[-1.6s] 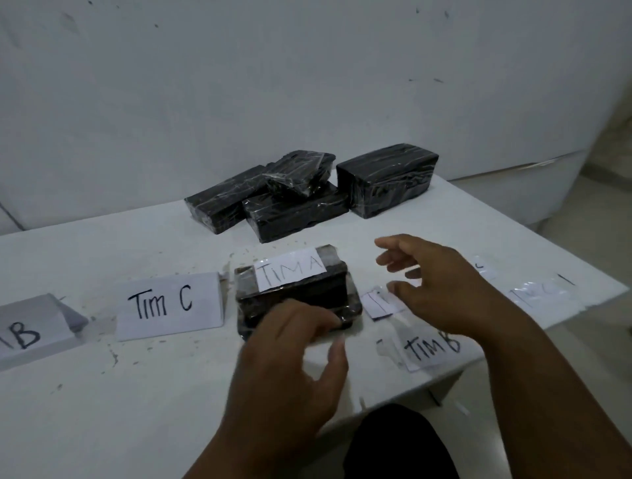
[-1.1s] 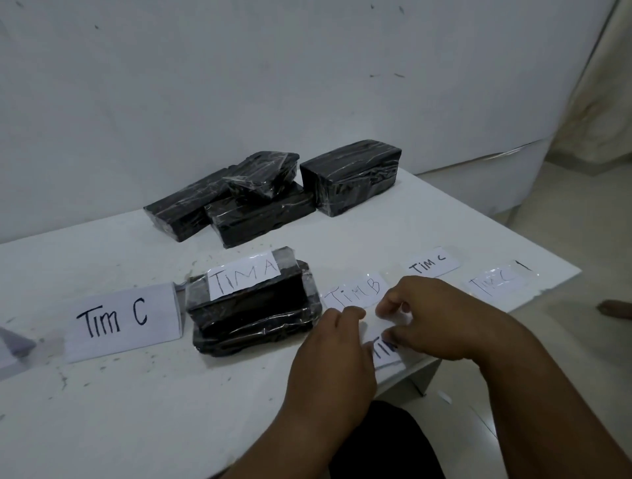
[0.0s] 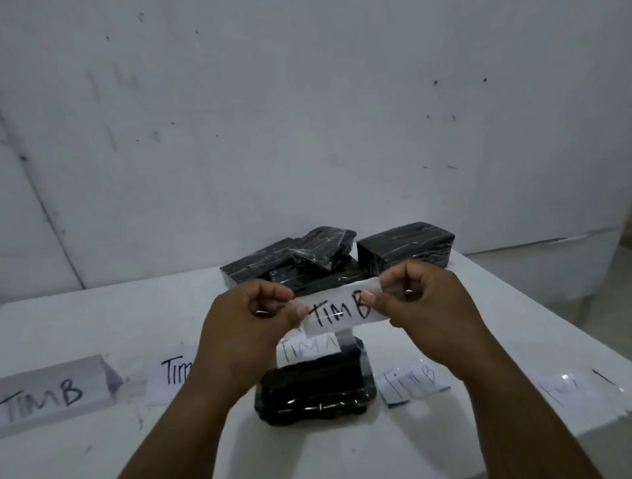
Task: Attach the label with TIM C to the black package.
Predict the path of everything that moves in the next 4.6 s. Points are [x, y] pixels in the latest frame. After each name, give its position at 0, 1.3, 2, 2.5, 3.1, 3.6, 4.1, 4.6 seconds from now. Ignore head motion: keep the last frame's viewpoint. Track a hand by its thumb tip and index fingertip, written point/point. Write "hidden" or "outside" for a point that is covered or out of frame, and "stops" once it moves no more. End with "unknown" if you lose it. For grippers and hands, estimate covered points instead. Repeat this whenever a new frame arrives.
TIM B label in bold marker: [341, 307] [334, 233] [238, 265] [161, 410] [178, 427] [173, 447] [177, 458] [181, 458]
small rounded black package: [323, 247] [331, 259] [228, 298] outside outside outside stops
left hand: [307, 307]/[294, 300] [337, 258]/[326, 250] [216, 335]/[196, 270] outside/[124, 442] outside/[133, 440] [102, 454]/[96, 472] [108, 468]/outside [117, 472]/outside
right hand: [363, 294]/[377, 290] [366, 236]/[367, 233] [297, 255]/[294, 252] [227, 379]/[226, 375] [232, 397]/[229, 396] [224, 401]/[221, 410] [228, 417]/[222, 427] [229, 419]/[224, 428]

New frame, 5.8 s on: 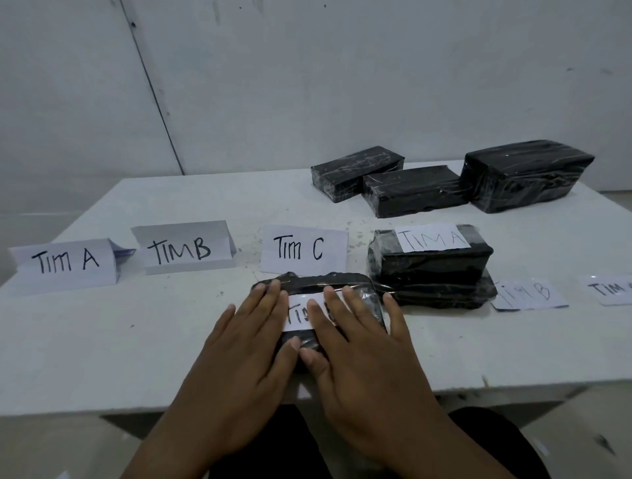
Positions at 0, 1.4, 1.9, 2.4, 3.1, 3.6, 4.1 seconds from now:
TIM B label in bold marker: [310, 311] [327, 302] stops
TIM B label in thin pen: [527, 293] [527, 293] [527, 293] [538, 285] [586, 209] [485, 145] [478, 109]
left hand: [283, 346]/[284, 280] [520, 325]/[531, 300] [558, 317]/[550, 302] [568, 329]/[556, 304] [531, 193]/[542, 200] [420, 142]/[427, 144] [410, 199]/[395, 172]
right hand: [308, 341]/[317, 309] [549, 292]/[547, 276] [522, 280]/[510, 269] [530, 274]/[532, 275] [564, 208]/[573, 219] [510, 153]/[508, 154] [505, 122]/[507, 128]

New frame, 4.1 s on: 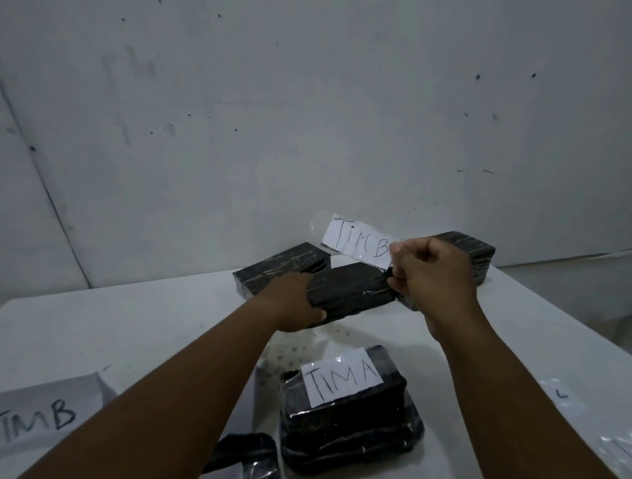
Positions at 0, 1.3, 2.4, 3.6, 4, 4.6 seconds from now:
TIM B label in thin pen: [359, 241] [322, 244] [162, 462] [176, 478] outside outside
wide flat black package: [346, 291] [309, 283] outside outside stops
left hand: [327, 314]/[313, 281] [312, 314]/[281, 273] outside/[101, 450] [96, 467]/outside [98, 472]/outside [103, 475]/outside
right hand: [395, 243]/[398, 249] [364, 246]/[366, 253] [221, 426]/[216, 449] [221, 438]/[236, 451] [220, 447]/[231, 459] [217, 461]/[227, 464]

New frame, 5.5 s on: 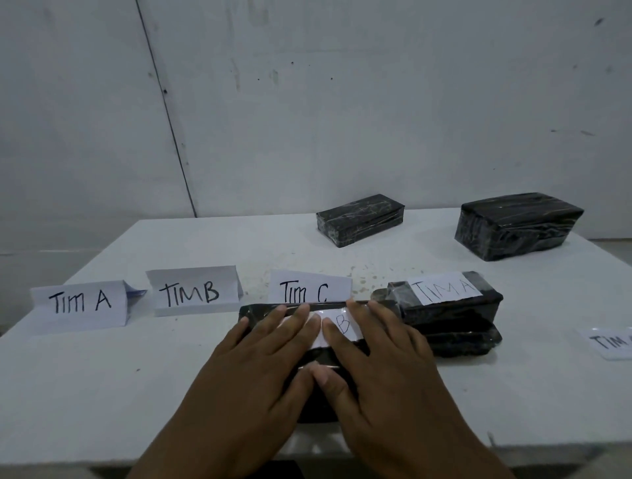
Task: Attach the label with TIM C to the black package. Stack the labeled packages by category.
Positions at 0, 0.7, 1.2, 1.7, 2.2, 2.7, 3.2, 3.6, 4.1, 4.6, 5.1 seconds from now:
TIM B label in thin pen: [327, 327] [323, 329] [322, 331] [314, 332] [315, 332] [317, 330] [331, 326] stops
TIM C label in bold marker: [611, 342] [611, 342] [611, 342] [611, 342] [611, 342] [611, 342] [611, 342] [611, 342] [611, 342] [612, 343] [631, 321]
left hand: [317, 365]/[335, 312] [314, 370]/[338, 321] [315, 366]/[339, 325] [297, 388]/[279, 305] [321, 407]/[305, 316] [322, 411]/[317, 319] [328, 357]/[291, 298] [600, 316]/[619, 297] [626, 347]/[594, 307] [607, 328]/[602, 322] [621, 294]/[626, 298]
right hand: [323, 358]/[329, 334] [355, 311]/[350, 285] [345, 319]/[342, 297] [320, 355]/[348, 292] [316, 359]/[343, 328] [319, 359]/[328, 326] [332, 352]/[360, 330] [558, 301]/[557, 291] outside outside/[624, 312] outside

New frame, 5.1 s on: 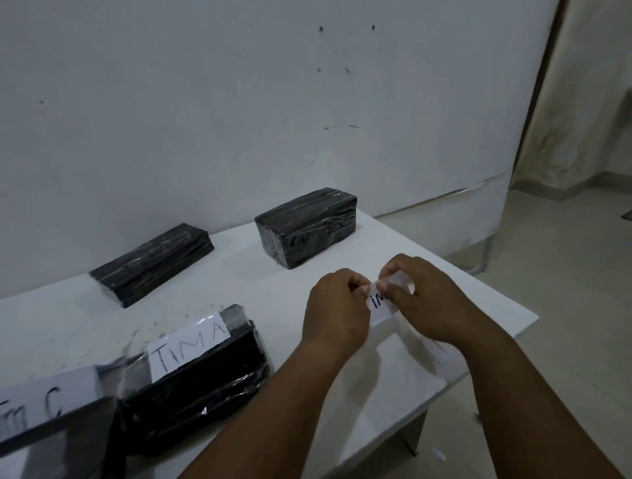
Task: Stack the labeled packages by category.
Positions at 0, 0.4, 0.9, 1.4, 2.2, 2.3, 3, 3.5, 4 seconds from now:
TIM C label in bold marker: [383, 299] [304, 260] [187, 216] [154, 227] [154, 240] [156, 238] [125, 207] [133, 200] [334, 304]
long narrow black package: [152, 264] [152, 264] [152, 264] [152, 264] [148, 264] [147, 265] [139, 249] [187, 266] [337, 400]
left hand: [363, 281]/[368, 283] [278, 248]/[264, 230] [107, 209]/[89, 209] [133, 277]/[105, 244] [145, 283]/[116, 269] [146, 285]/[114, 270] [128, 266]/[99, 246] [157, 313]/[156, 238] [311, 464]/[279, 395]
right hand: [377, 280]/[382, 280] [320, 245]/[330, 228] [208, 216]/[215, 211] [181, 218]/[175, 211] [182, 229]/[176, 223] [184, 229]/[178, 222] [164, 199]/[171, 184] [197, 177]/[198, 137] [378, 287]/[382, 260]

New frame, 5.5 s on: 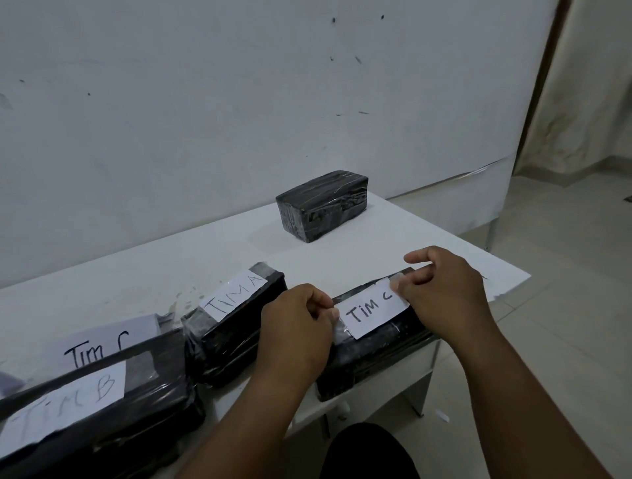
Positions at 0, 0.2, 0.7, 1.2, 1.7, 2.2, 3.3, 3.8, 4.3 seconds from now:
TIM C label in bold marker: [370, 307] [372, 308] [373, 309] [379, 307] [376, 312] [379, 315] [405, 301] stops
left hand: [333, 308]/[334, 310] [335, 309]/[336, 308] [335, 307]/[335, 305] [361, 306]/[360, 288] [372, 356]/[350, 295] [392, 389]/[353, 294] [394, 391]/[342, 292] [437, 335]/[393, 268] [420, 348]/[387, 268]
right hand: [394, 277]/[405, 260] [399, 281]/[406, 261] [396, 286]/[407, 265] [403, 282]/[411, 267] [385, 324]/[395, 304] [388, 319]/[394, 281] [398, 308]/[430, 283] [430, 287]/[427, 269] [434, 293]/[434, 285]

